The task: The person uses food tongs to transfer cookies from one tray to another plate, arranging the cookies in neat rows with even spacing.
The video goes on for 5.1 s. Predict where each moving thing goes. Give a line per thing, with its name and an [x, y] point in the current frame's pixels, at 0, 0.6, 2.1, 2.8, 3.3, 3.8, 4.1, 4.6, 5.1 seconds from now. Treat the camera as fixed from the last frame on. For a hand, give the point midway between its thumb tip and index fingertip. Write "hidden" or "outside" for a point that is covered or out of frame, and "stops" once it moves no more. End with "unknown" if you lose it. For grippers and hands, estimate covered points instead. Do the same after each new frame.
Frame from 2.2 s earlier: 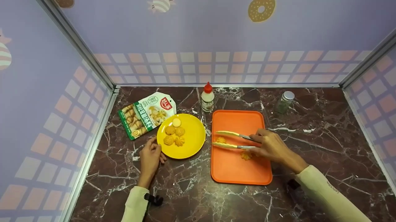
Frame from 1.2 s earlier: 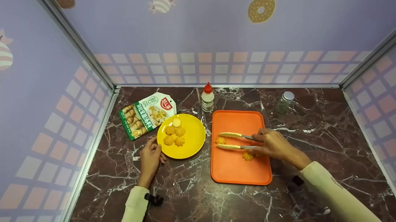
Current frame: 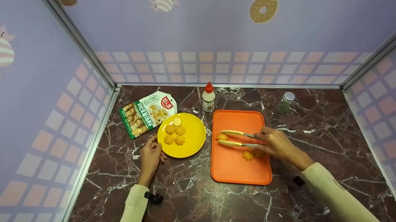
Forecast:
yellow-tipped metal tongs: [245, 140] [244, 138] [242, 137] [239, 137] [239, 137] [239, 138] [238, 138] stops
golden swirl cookie: [222, 138] [221, 135] [219, 134] [216, 133] [215, 133] [216, 134] [215, 135] [213, 136] [212, 137]
right hand: [250, 140] [250, 138] [248, 138] [245, 138] [244, 138] [244, 139] [243, 140] [241, 140] [240, 141]

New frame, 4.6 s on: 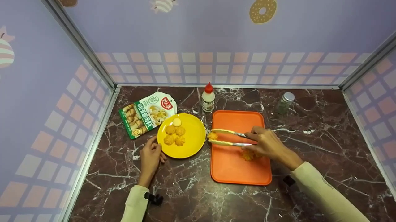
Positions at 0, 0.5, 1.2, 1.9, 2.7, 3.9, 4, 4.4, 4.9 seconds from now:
yellow-tipped metal tongs: [236, 139] [235, 140] [236, 142] [238, 143] [226, 139] [212, 139] [212, 139] [223, 139] [239, 138]
golden swirl cookie: [213, 136] [212, 138] [213, 139] [214, 139] [201, 137] [191, 141] stops
right hand: [241, 141] [240, 141] [241, 143] [243, 144] [230, 140] [219, 139] [219, 140] [228, 140] [244, 140]

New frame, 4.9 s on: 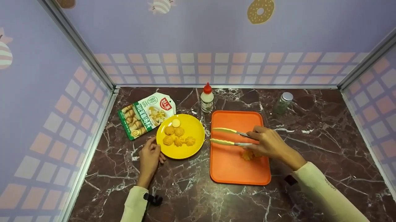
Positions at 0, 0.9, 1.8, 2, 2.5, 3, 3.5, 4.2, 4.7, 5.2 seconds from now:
yellow-tipped metal tongs: [238, 138] [254, 140] [264, 147] [267, 148] [269, 153] [272, 156] [273, 156] [269, 153] [267, 149] [262, 146]
golden swirl cookie: [247, 156] [247, 156] [247, 156] [247, 156] [247, 156] [247, 156] [247, 156] [246, 153] [243, 149] [238, 145]
right hand: [243, 140] [259, 142] [269, 149] [272, 150] [275, 155] [279, 157] [280, 157] [277, 154] [274, 151] [269, 146]

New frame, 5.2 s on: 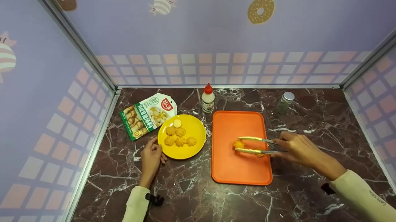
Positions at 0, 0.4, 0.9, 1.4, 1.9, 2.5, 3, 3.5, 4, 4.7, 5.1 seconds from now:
yellow-tipped metal tongs: [263, 146] [260, 144] [256, 142] [252, 140] [245, 139] [239, 137] [234, 136] [229, 135] [223, 134] [215, 133] [213, 132]
golden swirl cookie: [239, 145] [236, 141] [232, 139] [227, 137] [222, 136] [215, 135] [211, 134] [206, 133] [200, 132] [194, 131] [192, 130]
right hand: [270, 146] [267, 144] [260, 142] [258, 141] [252, 140] [245, 139] [239, 137] [234, 136] [228, 135] [221, 133] [218, 132]

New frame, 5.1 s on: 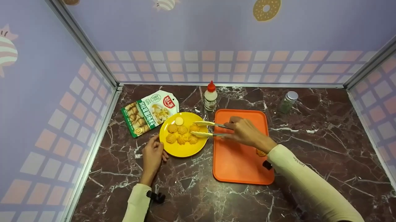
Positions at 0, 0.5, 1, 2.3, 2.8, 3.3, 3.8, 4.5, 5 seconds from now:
yellow-tipped metal tongs: [215, 130] [214, 130] [217, 129] [244, 128] [258, 130] [267, 132] [273, 136] [279, 140] [285, 145]
right hand: [220, 131] [219, 130] [222, 129] [252, 133] [264, 134] [273, 137] [280, 142] [287, 145] [293, 150]

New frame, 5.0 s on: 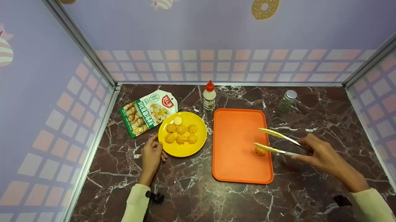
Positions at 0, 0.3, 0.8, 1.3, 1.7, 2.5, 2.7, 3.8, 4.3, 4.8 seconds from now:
yellow-tipped metal tongs: [284, 144] [286, 148] [288, 152] [288, 154] [287, 153] [283, 151] [283, 150] [281, 149] [277, 147] [274, 146]
golden swirl cookie: [261, 150] [261, 150] [261, 150] [261, 150] [261, 150] [261, 149] [260, 149] [257, 146] [253, 143] [249, 140]
right hand: [292, 149] [294, 153] [296, 156] [296, 156] [295, 153] [294, 153] [294, 153] [289, 152] [284, 150] [280, 149]

